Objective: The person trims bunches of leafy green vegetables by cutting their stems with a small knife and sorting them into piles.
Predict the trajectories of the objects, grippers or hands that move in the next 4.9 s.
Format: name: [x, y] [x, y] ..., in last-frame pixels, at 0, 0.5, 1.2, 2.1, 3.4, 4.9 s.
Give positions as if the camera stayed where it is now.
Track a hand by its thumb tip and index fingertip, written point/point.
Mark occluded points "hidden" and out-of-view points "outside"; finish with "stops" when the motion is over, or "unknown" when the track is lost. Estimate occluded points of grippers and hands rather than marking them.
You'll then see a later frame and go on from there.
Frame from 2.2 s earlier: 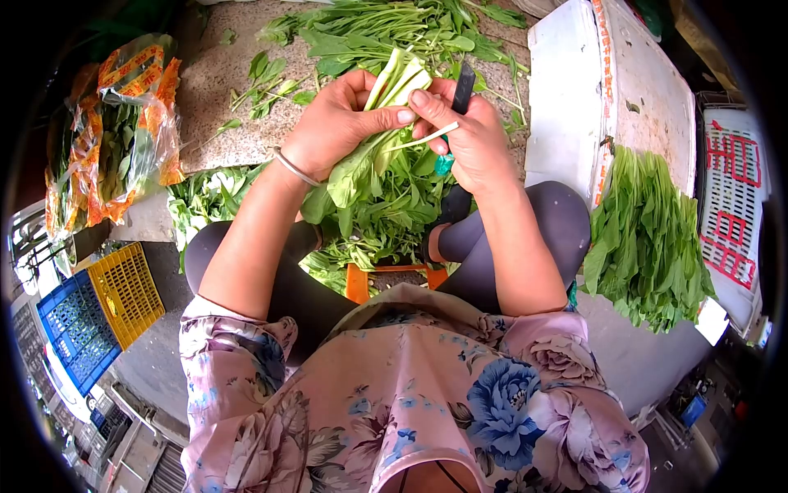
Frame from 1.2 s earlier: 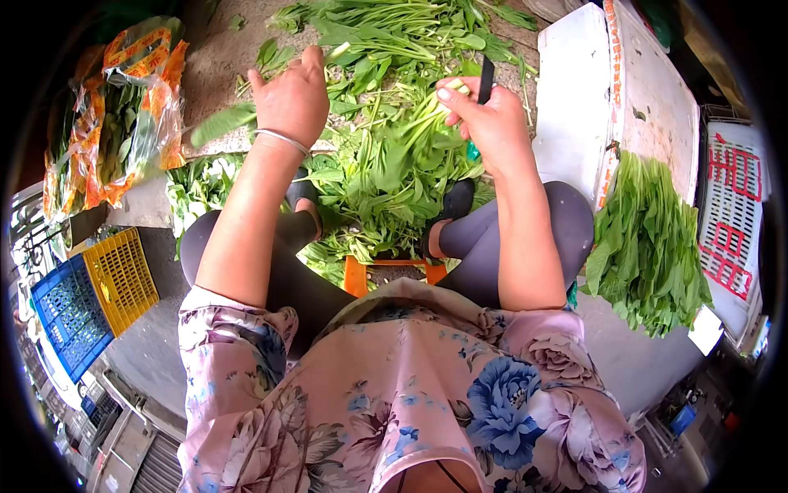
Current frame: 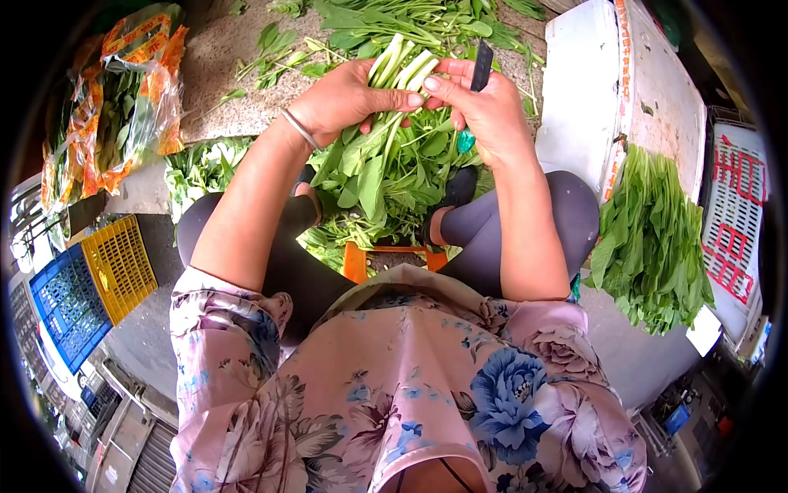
small knife with green handle: [475, 95] [468, 97] [470, 92] [467, 92] hidden [447, 43]
large bunch of leafy greens: [382, 126] [372, 128] [336, 117] [366, 101] [356, 135] [328, 113]
left hand: [427, 99]/[420, 93] [416, 101]/[410, 88] [314, 20]/[342, 15] [334, 36]/[361, 19] [393, 114]/[390, 85] [394, 96]/[386, 84]
right hand: [428, 83]/[433, 73] [431, 94]/[424, 64] [427, 78]/[419, 72] [420, 101]/[431, 85] [382, 101]/[395, 102] [427, 48]/[439, 44]

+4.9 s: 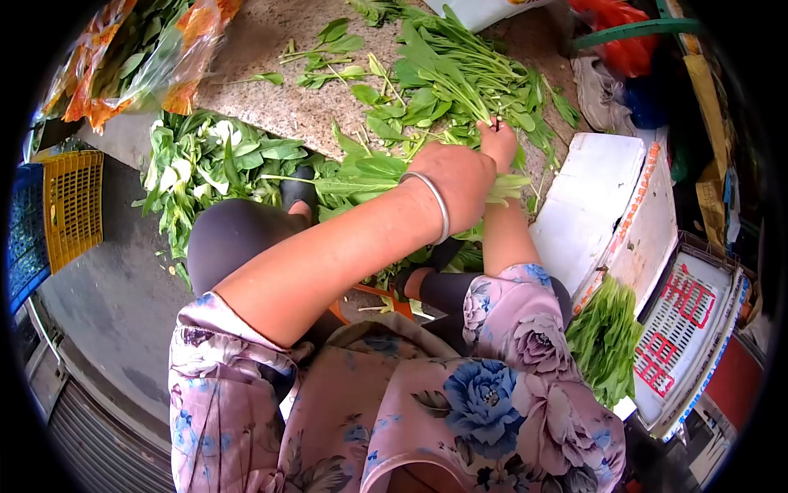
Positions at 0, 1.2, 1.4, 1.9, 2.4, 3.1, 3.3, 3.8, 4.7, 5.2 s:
small knife with green handle: [496, 126] [481, 217] [453, 208] [493, 111] [502, 115] [546, 216] [539, 210] [534, 239] [537, 221] [540, 211]
large bunch of leafy greens: [400, 179] [407, 181] [403, 160] [374, 147] [385, 140] [448, 203] [453, 206] [451, 219] stops
left hand: [474, 200]/[468, 180] [465, 176]/[449, 160] [457, 154]/[439, 136] [430, 159]/[422, 143] [448, 147]/[440, 131] [486, 191]/[492, 167] [506, 197]/[502, 173] [509, 197]/[508, 178] [505, 197]/[505, 180] [507, 204]/[506, 176]
right hand: [477, 123]/[487, 122] [496, 175]/[478, 168] [463, 163]/[445, 155] [489, 115]/[500, 105] [492, 117]/[497, 111] [537, 190]/[517, 184] [568, 177]/[520, 168] [538, 205]/[519, 161] [529, 202]/[510, 179] [523, 188]/[515, 180]

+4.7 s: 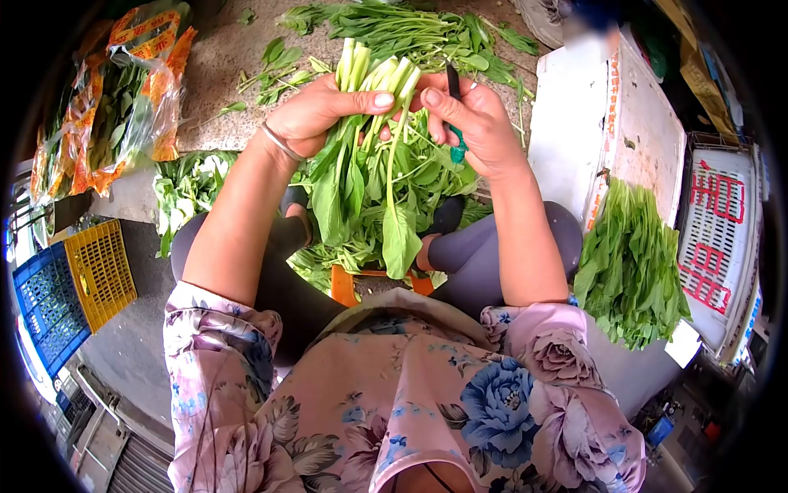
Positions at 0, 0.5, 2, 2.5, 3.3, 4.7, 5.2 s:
small knife with green handle: [456, 113] [461, 106] [456, 67] [503, 115] [491, 129] [478, 101] [454, 76]
large bunch of leafy greens: [363, 142] [374, 145] [318, 103] [388, 146] [397, 133] [395, 133] [354, 113]
left hand: [395, 98]/[407, 90] [414, 108]/[415, 91] [350, 60]/[340, 48] [444, 122]/[433, 104] [446, 100]/[443, 82] [440, 95]/[427, 81] [371, 60]/[368, 50]
right hand: [427, 94]/[412, 88] [424, 88]/[424, 89] [430, 50]/[431, 51] [462, 98]/[463, 86] [486, 74]/[453, 65] [453, 93]/[464, 88] [444, 107]/[453, 112]

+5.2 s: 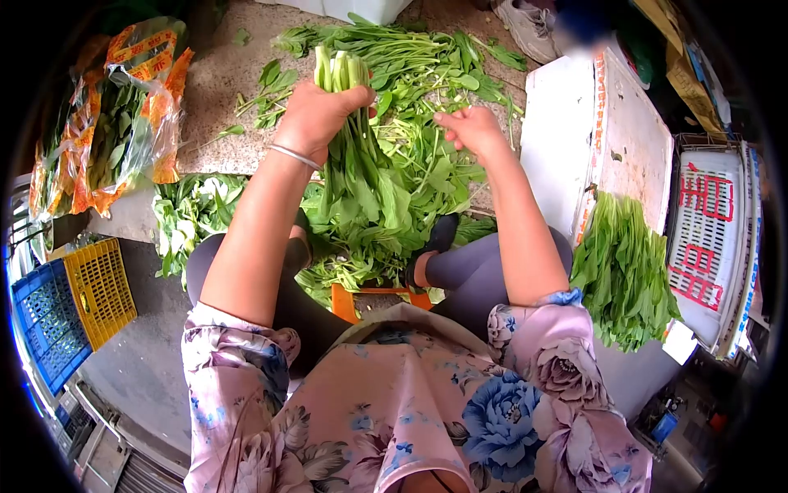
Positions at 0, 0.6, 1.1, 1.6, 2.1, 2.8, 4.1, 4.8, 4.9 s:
small knife with green handle: [446, 101] [433, 85] [468, 95] [511, 192] [471, 289] [490, 310] [466, 245] [513, 214] [495, 220]
large bunch of leafy greens: [355, 145] [336, 109] [362, 118] [418, 204] [401, 273] [406, 315] [394, 283] [358, 199] [357, 193]
left hand: [370, 94]/[366, 83] [359, 96]/[354, 83] [392, 101]/[379, 83] [448, 197]/[442, 167] [430, 254]/[423, 220] [436, 310]/[428, 282] [392, 232]/[398, 210] [291, 170]/[303, 152] [295, 166]/[306, 152]
right hand: [437, 132]/[446, 136] [430, 47]/[435, 61] [441, 81]/[446, 76] [480, 168]/[472, 158] [467, 276]/[459, 213] [472, 284]/[445, 249] [429, 244]/[432, 231] [493, 195]/[499, 168] [474, 208]/[466, 186]

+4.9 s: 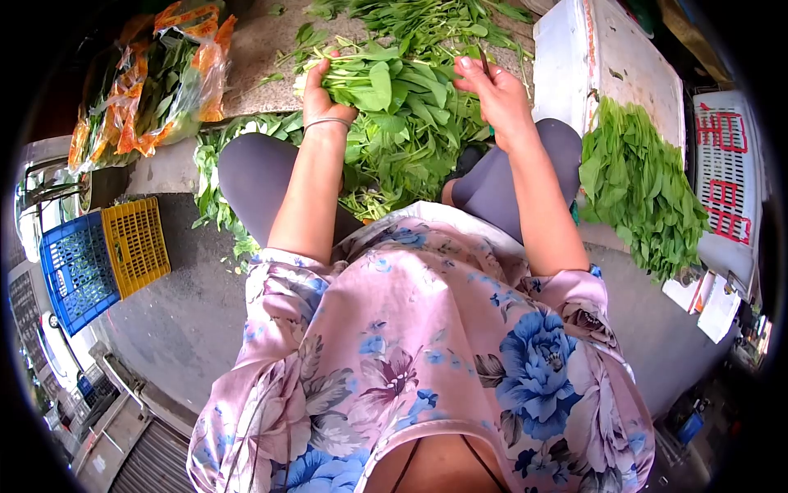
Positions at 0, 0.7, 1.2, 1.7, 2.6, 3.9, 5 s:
small knife with green handle: [488, 81] hidden hidden hidden [494, 8] [454, 13] [435, 66]
large bunch of leafy greens: [376, 81] [463, 85] [673, 180] [651, 193] hidden hidden hidden
small bunch of leafy greens: hidden hidden hidden hidden hidden [408, 24] [389, 72]
left hand: [325, 59]/[334, 52] [426, 22]/[435, 23] [702, 128]/[692, 133] [663, 184]/[667, 153] [417, 38]/[420, 37] [429, 21]/outside [388, 29]/[407, 27]
right hand: [462, 62]/[461, 63] [508, 76]/[526, 41] [683, 177]/[698, 166] [667, 192]/[683, 182] outside outside [424, 36]/[412, 32]

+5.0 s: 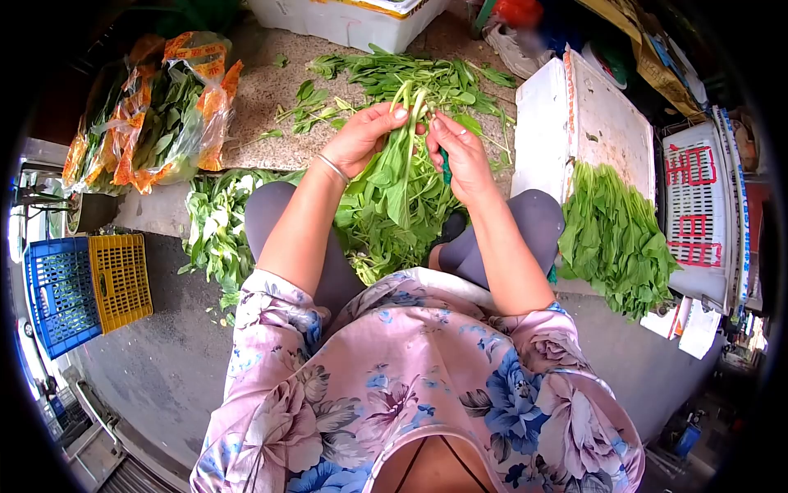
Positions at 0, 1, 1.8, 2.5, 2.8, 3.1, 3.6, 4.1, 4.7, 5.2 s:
small knife with green handle: [442, 150] hidden [462, 150] [458, 140] [458, 143] [505, 143] [463, 136] [468, 100] [447, 82] [447, 77]
small bunch of leafy greens: [401, 154] [403, 170] [404, 166] [405, 165] [401, 161] [442, 140] [414, 150] [364, 94] [366, 73] [392, 86]
left hand: [406, 114]/[420, 111] [420, 164]/[423, 148] [425, 149]/[419, 139] [414, 152]/[410, 132] [412, 151]/[414, 136] [363, 122]/[361, 97] [441, 156]/[433, 109] [384, 78]/[383, 68] [377, 68]/[370, 64] [415, 86]/[408, 83]
right hand: [435, 122]/[423, 114] [432, 133]/[424, 120] [440, 139]/[439, 137] [430, 138]/[428, 123] [433, 142]/[429, 130] [483, 131]/[481, 124] [437, 130]/[434, 122] [451, 83]/[450, 88] [428, 82]/[431, 84] [442, 59]/[427, 71]

